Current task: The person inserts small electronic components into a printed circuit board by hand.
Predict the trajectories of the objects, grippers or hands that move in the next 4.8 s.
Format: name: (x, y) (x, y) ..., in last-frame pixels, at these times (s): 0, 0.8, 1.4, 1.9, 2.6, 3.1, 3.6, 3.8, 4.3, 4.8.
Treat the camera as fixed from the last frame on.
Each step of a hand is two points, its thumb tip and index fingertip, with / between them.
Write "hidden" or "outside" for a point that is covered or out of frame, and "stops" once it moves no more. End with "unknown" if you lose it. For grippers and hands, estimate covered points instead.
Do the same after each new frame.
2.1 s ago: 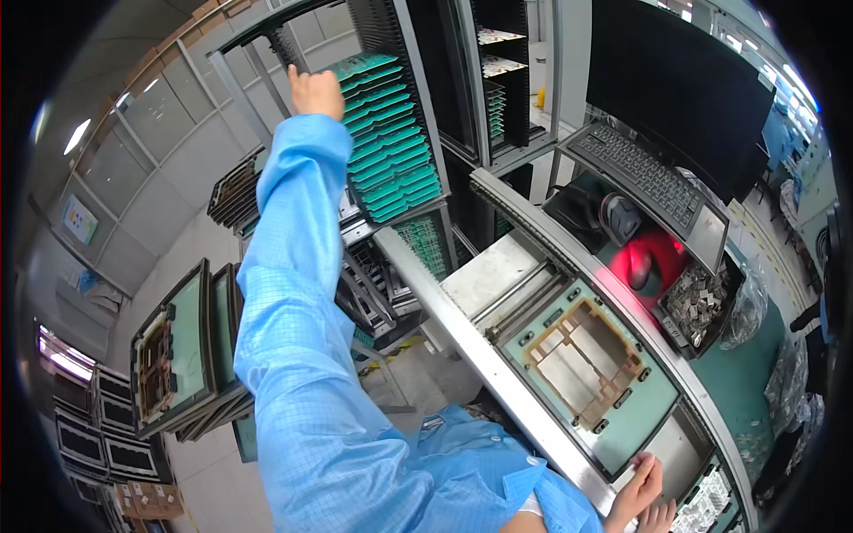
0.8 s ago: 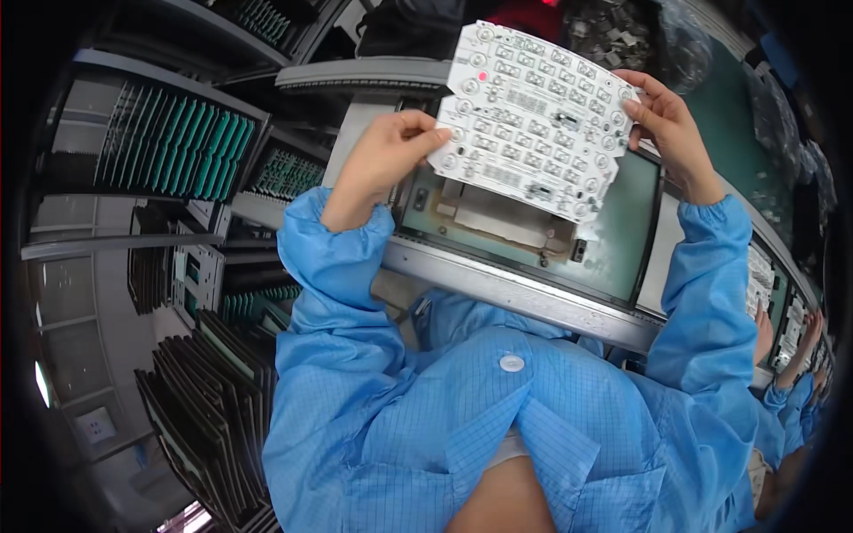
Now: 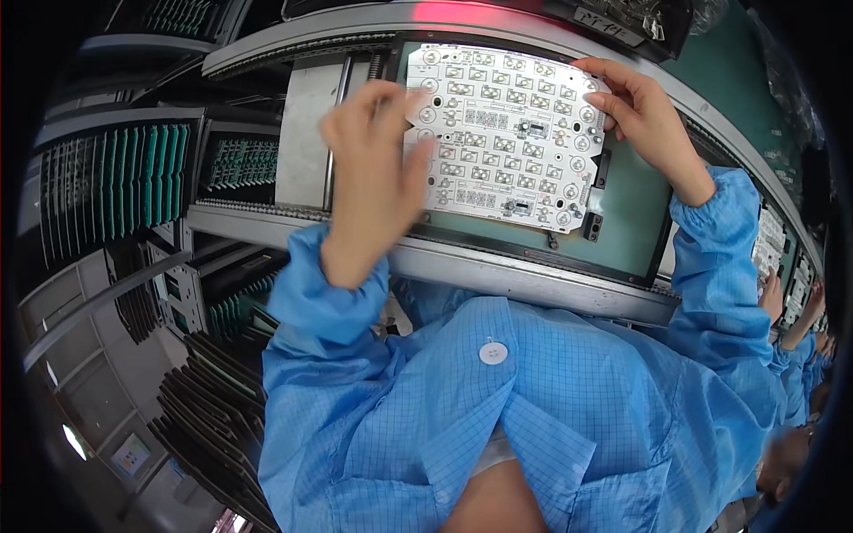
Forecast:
white printed circuit board: (504, 136) (505, 144) (513, 148) (527, 158) stops
small metal component: hidden hidden hidden hidden hidden hidden hidden hidden outside (505, 143)
left hand: (416, 128)/(414, 95) (466, 199)/(435, 135) (489, 203)/(458, 127) (450, 78)/(458, 46) (475, 74)/(475, 64) (454, 235)/(459, 206) (464, 219)/(465, 190) (551, 6)/outside outside (512, 152)/(510, 131)
right hand: (586, 95)/(573, 65) (595, 110)/(576, 76) (607, 176)/(582, 138) (605, 110)/(582, 73) (610, 108)/(595, 97) (557, 270)/(559, 250) (617, 173)/(625, 153) (664, 25)/(650, 1) (651, 1)/outside outside

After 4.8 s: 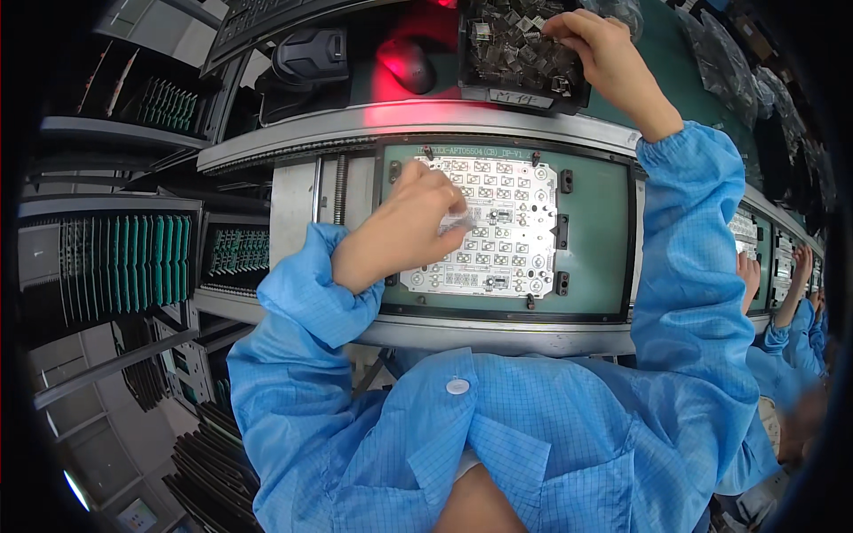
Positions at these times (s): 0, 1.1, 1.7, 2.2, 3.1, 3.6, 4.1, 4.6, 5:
small metal component: (546, 27) (527, 152) (517, 190) (534, 194) stops
small metal component: (457, 220) (487, 190) (475, 181) (494, 188) (508, 194) (521, 193) stops
small metal component: hidden hidden hidden hidden hidden (505, 218) (477, 189) (483, 186) (488, 185)
left hand: (463, 227)/(458, 209) (489, 205)/(492, 191) (477, 190)/(481, 175) (494, 197)/(500, 184) (506, 229)/(511, 209) (500, 234)/(507, 215) (477, 201)/(486, 180) (480, 197)/(488, 178) (488, 197)/(496, 177)
right hand: (563, 35)/(548, 26) (534, 158)/(524, 139) (521, 202)/(515, 183) (545, 133)/(529, 98) (518, 35)/(524, 32) (568, 200)/(549, 179) (555, 202)/(545, 181) (558, 206)/(547, 189) (564, 114)/(553, 88)

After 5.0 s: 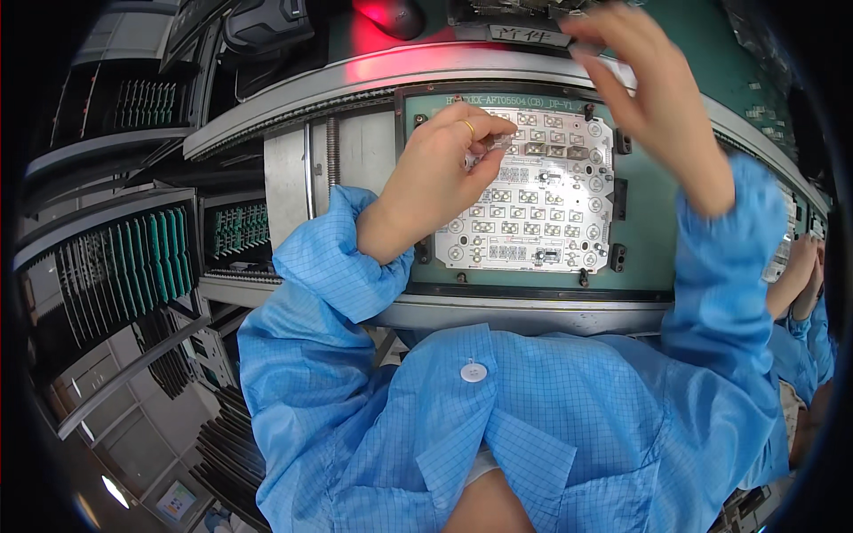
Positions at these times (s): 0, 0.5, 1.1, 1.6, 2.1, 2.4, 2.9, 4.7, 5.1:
small metal component: (498, 143) (515, 144) (530, 146) (560, 155) stops
small metal component: hidden hidden hidden hidden (577, 149) (572, 177) (504, 199) (565, 237) (565, 237)
small metal component: hidden hidden hidden (565, 25) (576, 118) (578, 146) (595, 228) (615, 237) (615, 237)
left hand: (500, 155)/(509, 131) (505, 153)/(523, 128) (523, 157)/(534, 140) (538, 54)/(510, 2) (563, 144)/(563, 98) (568, 177)/(566, 142) (504, 205)/(512, 173) (533, 222)/(543, 201) (504, 136)/(504, 120)
right hand: (591, 55)/(574, 22) outside outside (569, 24)/(550, 6) (591, 130)/(570, 99) (592, 155)/(584, 114) (602, 238)/(594, 215) outside outside

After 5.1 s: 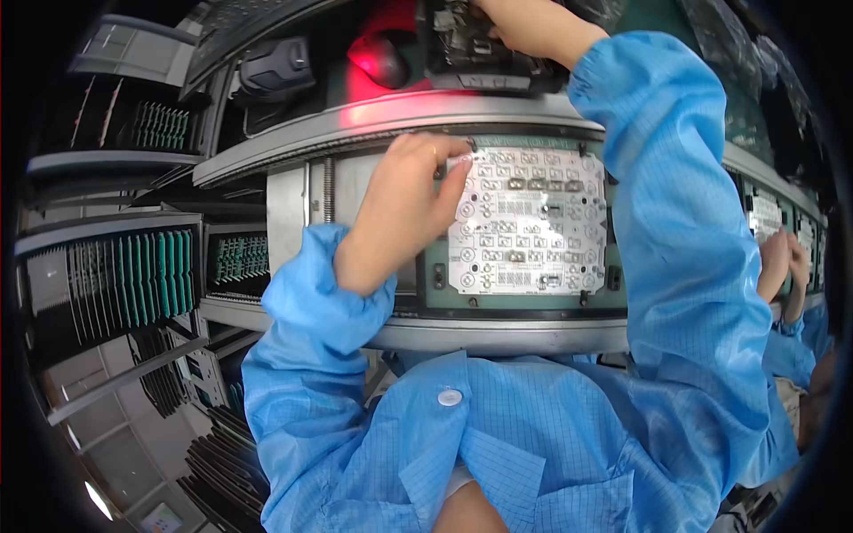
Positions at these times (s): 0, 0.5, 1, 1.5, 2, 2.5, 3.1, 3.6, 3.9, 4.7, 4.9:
white printed circuit board: (526, 223) (526, 223) (526, 223) (526, 223) (526, 223) (526, 223) (526, 223) (531, 220) (567, 224) hidden hidden
green board carrier with black frame: (548, 224) (548, 224) (548, 224) (548, 224) (548, 224) (548, 224) (548, 224) (547, 224) (583, 228) hidden hidden
small metal component: hidden hidden (433, 51) (475, 199) hidden hidden (545, 251) (545, 251) (545, 251) hidden hidden
small metal component: hidden hidden hidden hidden (642, 160) (631, 253) (565, 250) (566, 250) (566, 250) hidden hidden
left hand: (461, 170)/(460, 156) (457, 51)/(462, 39) (443, 60)/(431, 50) (473, 215)/(465, 197) (534, 262)/(537, 245) (534, 258)/(542, 242) (427, 262)/(431, 242) (405, 282)/(420, 241) (432, 282)/(461, 242) outside outside
right hand: (492, 29)/(484, 20) (488, 11)/outside (479, 4)/outside outside (653, 165)/(637, 127) (627, 256)/(622, 236) (575, 260)/(564, 232) (584, 262)/(576, 233) (623, 302)/(628, 291) (302, 445)/(292, 436) (239, 528)/(239, 519)

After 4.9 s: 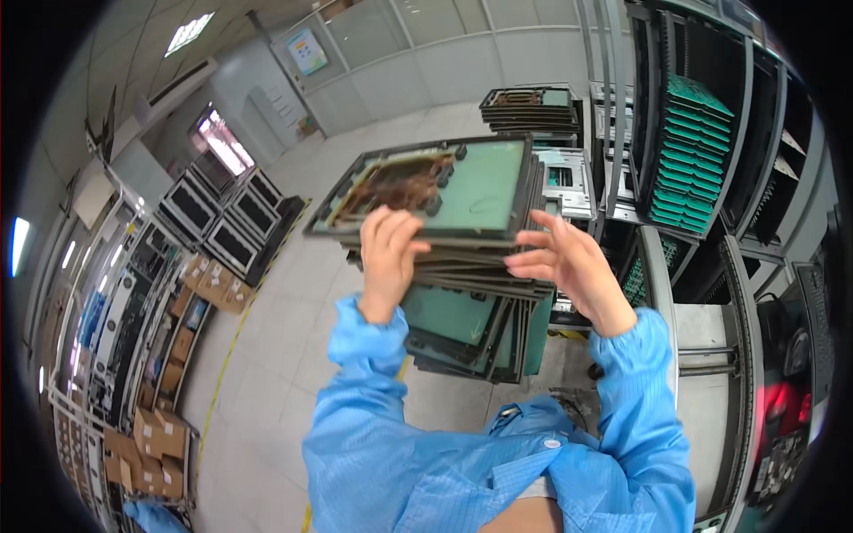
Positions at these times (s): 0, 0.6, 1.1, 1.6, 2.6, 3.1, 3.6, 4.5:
green board carrier with black frame: (424, 191) (693, 391) (681, 430) (680, 430) (688, 450) (700, 449) stops
white printed circuit board: hidden hidden hidden hidden (688, 87) (773, 171) (745, 392) (710, 429)
left hand: (424, 241)/(420, 223) (673, 242)/(657, 224) (712, 323)/(702, 334) (708, 339)/(699, 340) (670, 89)/(662, 78) (738, 154)/(737, 143) (758, 327)/(758, 322) (691, 373)/(700, 376)
right hand: (557, 230)/(532, 218) (702, 509)/(725, 477) (683, 504)/(680, 507) (689, 500)/(672, 517) outside (712, 531)/(729, 524) (737, 451)/(755, 435) (730, 456)/(745, 434)

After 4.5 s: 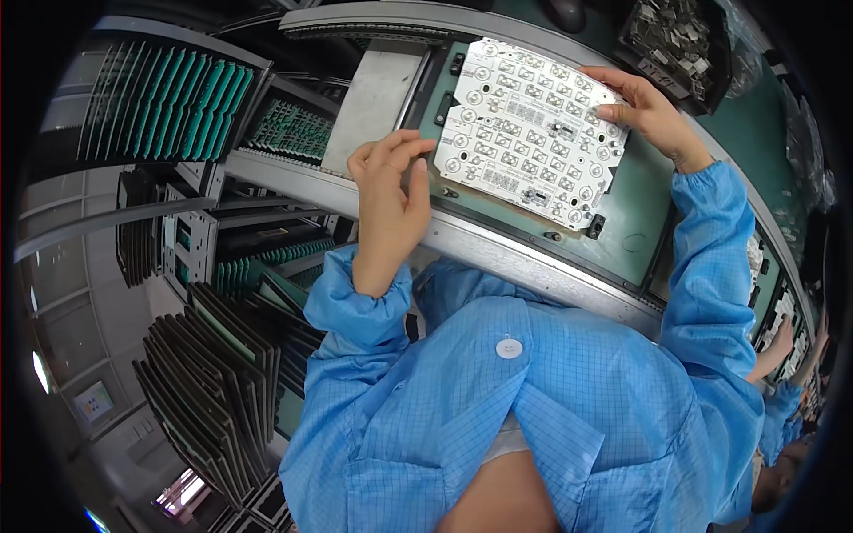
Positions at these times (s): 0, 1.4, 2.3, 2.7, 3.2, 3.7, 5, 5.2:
white printed circuit board: (530, 131) (532, 148) (534, 152) (545, 155) stops
small bunch of metal components: hidden hidden hidden hidden hidden hidden (642, 102) (615, 134)
left hand: (418, 167)/(429, 148) (529, 195)/(535, 121) (542, 203)/(559, 131) (551, 196)/(569, 128) (473, 201)/(491, 182) (478, 207)/(486, 168) (643, 106)/(639, 83) (612, 140)/(612, 115)
right hand: (596, 115)/(573, 73) (621, 171)/(593, 122) (551, 78)/(522, 54) (515, 65)/(512, 57) (562, 253)/(566, 236) (588, 227)/(583, 204) (640, 119)/(642, 98) (621, 146)/(615, 130)

